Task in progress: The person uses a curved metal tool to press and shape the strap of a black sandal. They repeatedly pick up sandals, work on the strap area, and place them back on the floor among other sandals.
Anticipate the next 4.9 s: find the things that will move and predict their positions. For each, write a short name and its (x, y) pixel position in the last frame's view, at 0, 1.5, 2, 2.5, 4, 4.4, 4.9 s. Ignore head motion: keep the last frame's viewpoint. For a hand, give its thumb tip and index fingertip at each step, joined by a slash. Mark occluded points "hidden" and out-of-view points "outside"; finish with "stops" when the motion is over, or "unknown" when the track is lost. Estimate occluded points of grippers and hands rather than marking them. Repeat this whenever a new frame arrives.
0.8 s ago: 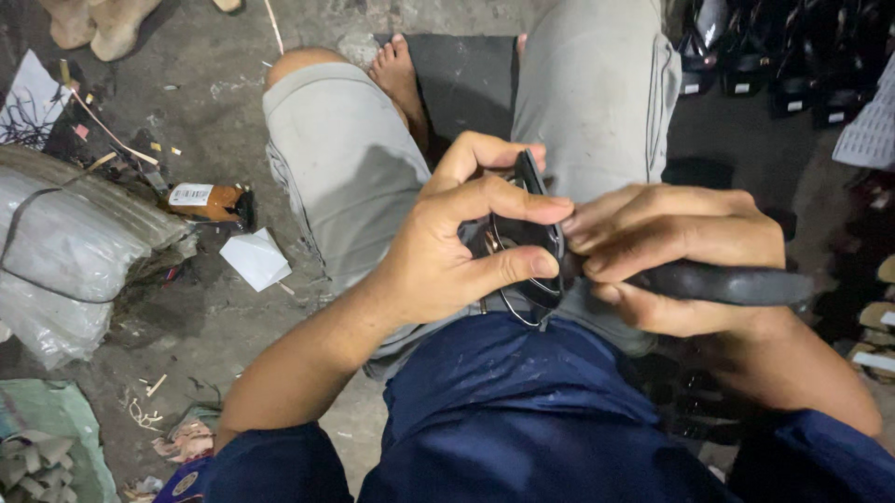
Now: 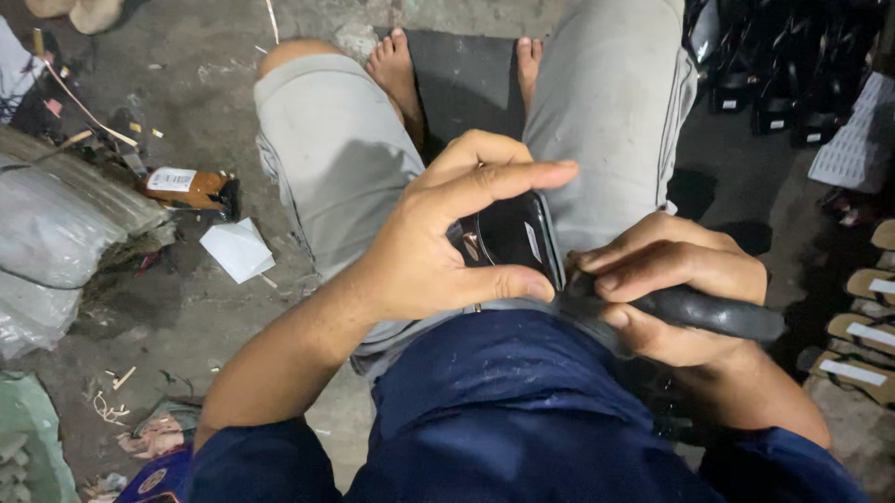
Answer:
black strappy sandal: (515, 240) (491, 244) (480, 244) (477, 225) (515, 238) (498, 224) (498, 228)
curved black-handled metal tool: (678, 305) (623, 302) (624, 307) (627, 296) (626, 301) (617, 336) (631, 359)
left hand: (549, 298)/(560, 178) (527, 302)/(550, 261) (524, 310)/(519, 292) (538, 329)/(534, 295) (549, 284)/(547, 201) (514, 289)/(499, 165) (524, 335)/(521, 209)
right hand: (599, 302)/(611, 283) (559, 306)/(567, 294) (563, 319)/(570, 305) (576, 332)/(566, 316) (566, 309)/(581, 262) (562, 360)/(565, 312) (573, 350)/(577, 336)

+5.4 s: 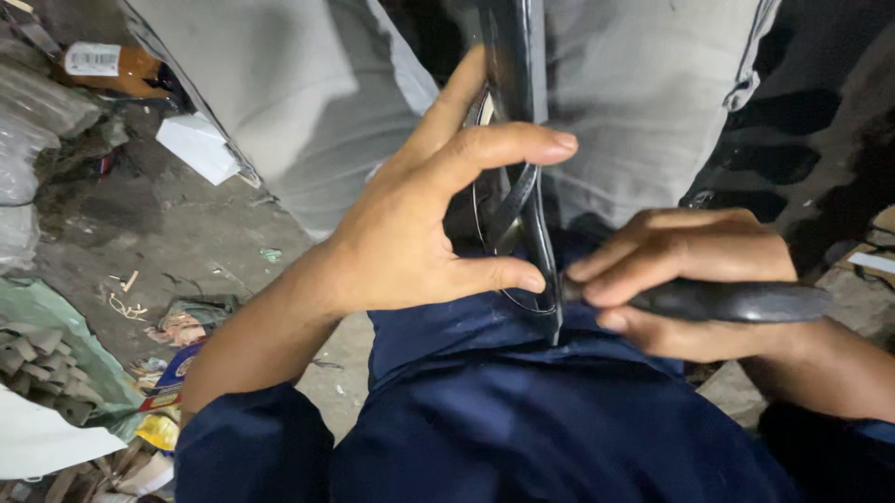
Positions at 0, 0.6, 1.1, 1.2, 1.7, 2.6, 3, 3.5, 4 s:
black strappy sandal: (520, 168) (501, 185) (518, 191) (515, 187) (521, 202) (529, 198) outside outside outside
curved black-handled metal tool: (699, 299) (661, 224) (673, 217) (668, 204) (685, 189) (638, 214) (630, 206) (622, 197) hidden
left hand: (537, 292)/(557, 150) (484, 217)/outside (496, 224)/(483, 64) (495, 216)/(480, 53) (497, 213)/(489, 74) (521, 218)/(524, 44) (800, 144)/outside outside outside
right hand: (593, 311)/(594, 288) (571, 247)/(574, 224) (562, 242)/(563, 219) (562, 239)/(561, 218) (582, 226)/(583, 199) (604, 231)/(584, 169) (708, 191)/(718, 139) (688, 1)/(676, 7) (654, 5)/(657, 9)

